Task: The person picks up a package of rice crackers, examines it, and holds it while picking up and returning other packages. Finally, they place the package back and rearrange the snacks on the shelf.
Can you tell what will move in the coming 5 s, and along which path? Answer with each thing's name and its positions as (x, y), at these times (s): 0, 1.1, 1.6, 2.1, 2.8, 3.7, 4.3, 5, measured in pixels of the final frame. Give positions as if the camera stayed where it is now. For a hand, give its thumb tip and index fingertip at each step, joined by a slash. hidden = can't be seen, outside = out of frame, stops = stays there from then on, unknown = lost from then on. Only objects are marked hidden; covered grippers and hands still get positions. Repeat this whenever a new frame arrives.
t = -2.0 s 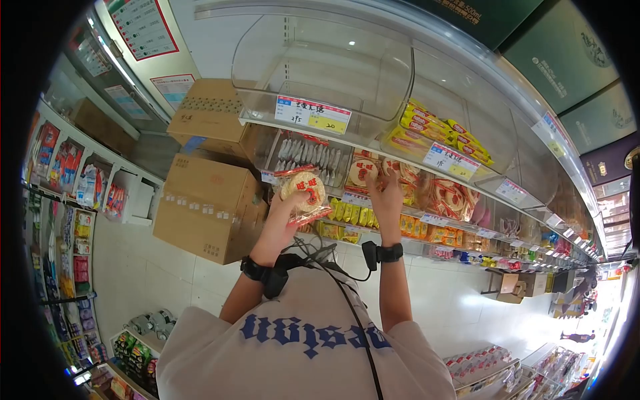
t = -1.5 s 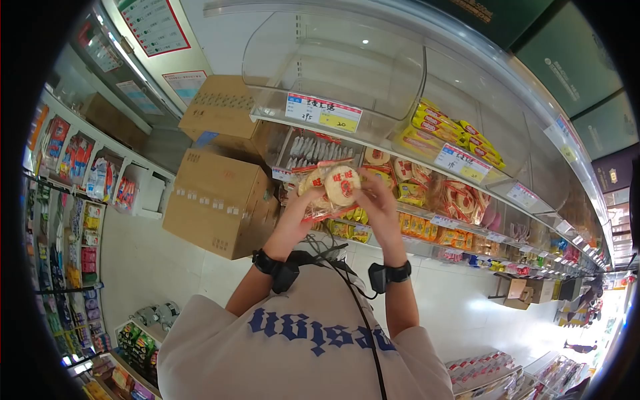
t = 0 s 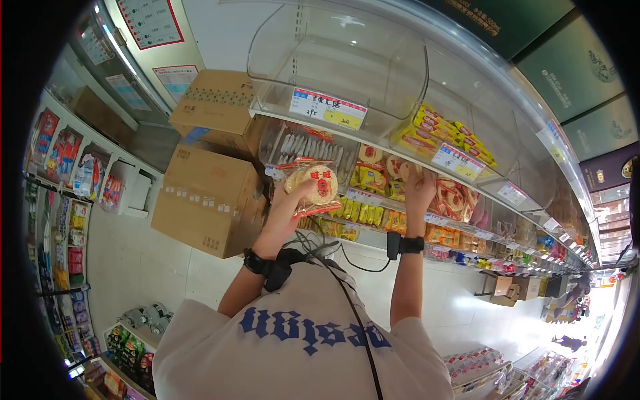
stack of rice cracker packs: (311, 186) (278, 186) (270, 190) (316, 180) (379, 198) (326, 143) hidden hidden
red-trimmed round rice cracker pack: (413, 174) (294, 185) hidden hidden hidden hidden hidden hidden
left hand: (312, 182)/(313, 169) (273, 180)/(277, 170) (274, 191)/(266, 171) (324, 173)/(322, 165) (338, 135)/(344, 125) (313, 118)/(314, 99) (316, 115)/(315, 99) (307, 121)/(307, 113)
right hand: (413, 171)/(420, 164) (297, 196)/(297, 178) (270, 212)/(282, 184) (313, 193)/(332, 171) (380, 204)/(387, 190) (313, 149)/(351, 130) (308, 121)/(319, 112) (321, 117)/(327, 121)

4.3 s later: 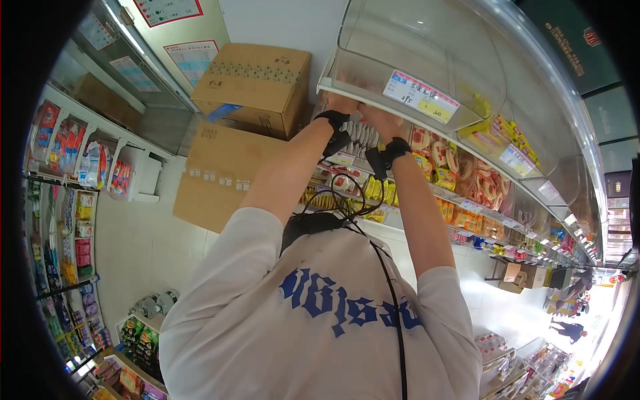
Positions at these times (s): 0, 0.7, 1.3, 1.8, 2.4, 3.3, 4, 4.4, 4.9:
left hand: (359, 96)/(358, 79) (354, 102)/(353, 93) (362, 122)/(362, 118) (362, 104)/(366, 102) (373, 124)/(377, 122) (347, 158)/(351, 159) (380, 129)/(384, 112) (372, 132)/(378, 117) (376, 130)/(378, 115)
right hand: (359, 102)/(368, 93) (368, 98)/(371, 102) (371, 103)/(372, 108) (364, 107)/(366, 113) (376, 98)/(375, 103) (372, 103)/(374, 102) (385, 106)/(381, 106) (377, 107)/(377, 102) (380, 108)/(381, 104)

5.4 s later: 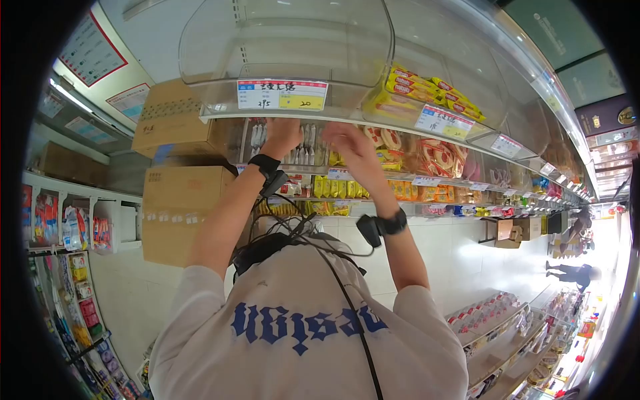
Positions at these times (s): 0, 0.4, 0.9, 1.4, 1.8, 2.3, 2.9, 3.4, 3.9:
bunch of rice cracker packs: (374, 136) (374, 136) (370, 133) (353, 130) (349, 131) (382, 137) (383, 137) (382, 139) (390, 138)
right hand: (336, 140)/(330, 128) (388, 152)/(400, 136) (365, 138)/(369, 125) (347, 130)/(357, 120) (351, 128)/(357, 120) (393, 125)/(396, 122) (385, 129)/(390, 124) (385, 136)/(391, 130) (390, 143)/(390, 126)

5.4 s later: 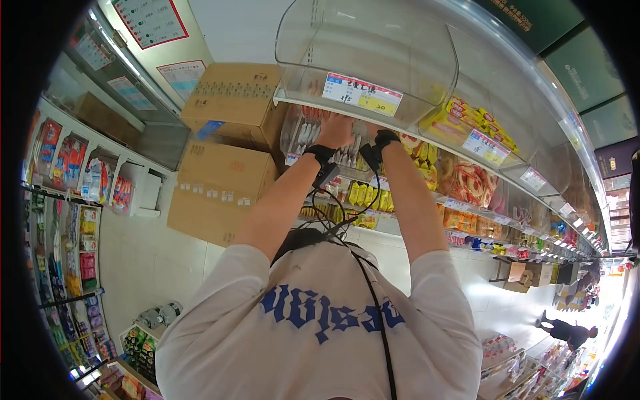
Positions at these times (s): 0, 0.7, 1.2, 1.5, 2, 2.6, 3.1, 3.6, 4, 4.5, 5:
left hand: (349, 135)/(350, 124) (349, 134)/(350, 121) (351, 135)/(351, 115) (354, 130)/(354, 117) (357, 139)/(359, 123) (355, 131)/(364, 119) (359, 172)/(349, 162) (346, 186)/(347, 166) (344, 179)/(348, 160) (326, 182)/(329, 169) (298, 194)/(301, 179)
right hand: (356, 107)/(362, 103) (359, 107)/(363, 104) (362, 121)/(365, 115) (362, 120)/(364, 116) (369, 114)/(370, 111) (397, 133)/(398, 124) (373, 132)/(371, 124) (346, 119)/(349, 111) (372, 136)/(373, 130) (404, 146)/(411, 132) (391, 159)/(411, 142)

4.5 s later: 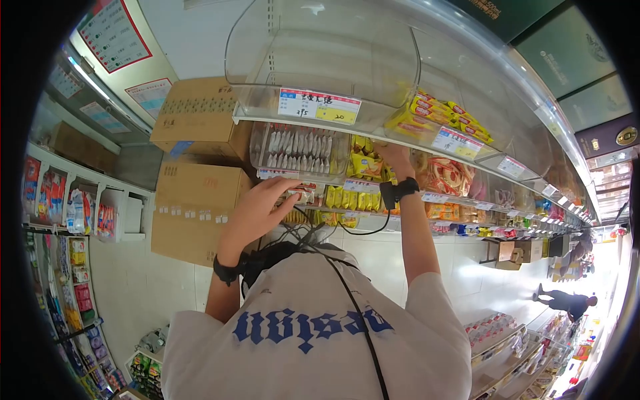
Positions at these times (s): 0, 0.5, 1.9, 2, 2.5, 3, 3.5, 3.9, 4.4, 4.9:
stack of round rice cracker packs: hidden (371, 155) (345, 207) (351, 204) (388, 203) (366, 200) (356, 201) (346, 204) (348, 199) (358, 193)
red-trimmed round rice cracker pack: hidden hidden (464, 180) (467, 180) (393, 196) (367, 197) (356, 201) (347, 204) (350, 200) hidden
red-trimmed round rice cracker pack: hidden hidden hidden hidden hidden hidden hidden (458, 175) (449, 179) (361, 196)
left hand: (294, 197)/(297, 183) (269, 212)/(270, 196) (348, 183)/(360, 191) (354, 180)/(365, 188) (378, 173)/(393, 181) (370, 200)/(376, 184) (349, 177)/(369, 181) (342, 197)/(353, 187) (347, 191)/(357, 168) (349, 177)/(355, 167)
right hand: (374, 145)/(381, 130) (361, 163)/(379, 143) (456, 190)/(463, 179) (459, 192)/(465, 183) (402, 222)/(409, 204) (439, 184)/(442, 175) (442, 151)/(447, 149) (451, 167)/(450, 165) (445, 198)/(447, 188) (372, 221)/(378, 184)

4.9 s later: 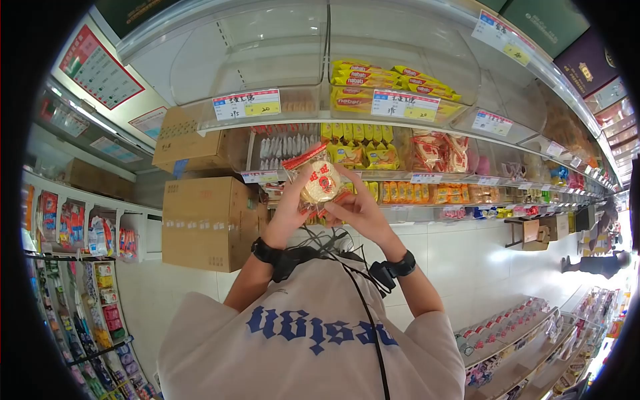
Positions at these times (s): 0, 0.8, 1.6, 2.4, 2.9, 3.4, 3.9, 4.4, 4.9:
stack of round rice cracker packs: (317, 180) (319, 187) (321, 192) (319, 190) (323, 191) (329, 190) (323, 190) (322, 187) (320, 185)
red-trimmed round rice cracker pack: hidden hidden hidden (446, 144) (425, 154) (334, 188) (325, 189) stops
left hand: (304, 165)/(316, 155) (317, 183)/(321, 166) (323, 190)/(321, 169) (318, 185)/(320, 172) (319, 180)/(326, 174) (311, 173)/(332, 169) (312, 178)/(328, 173) (310, 173)/(324, 170) (312, 190)/(310, 171)
right hand: (332, 206)/(339, 168) (447, 136)/(456, 128) (437, 130)/(446, 125) (438, 143)/(458, 132) (419, 178)/(433, 161) (346, 218)/(341, 193) (345, 217)/(342, 193) (418, 170)/(431, 156) (431, 165)/(434, 155)

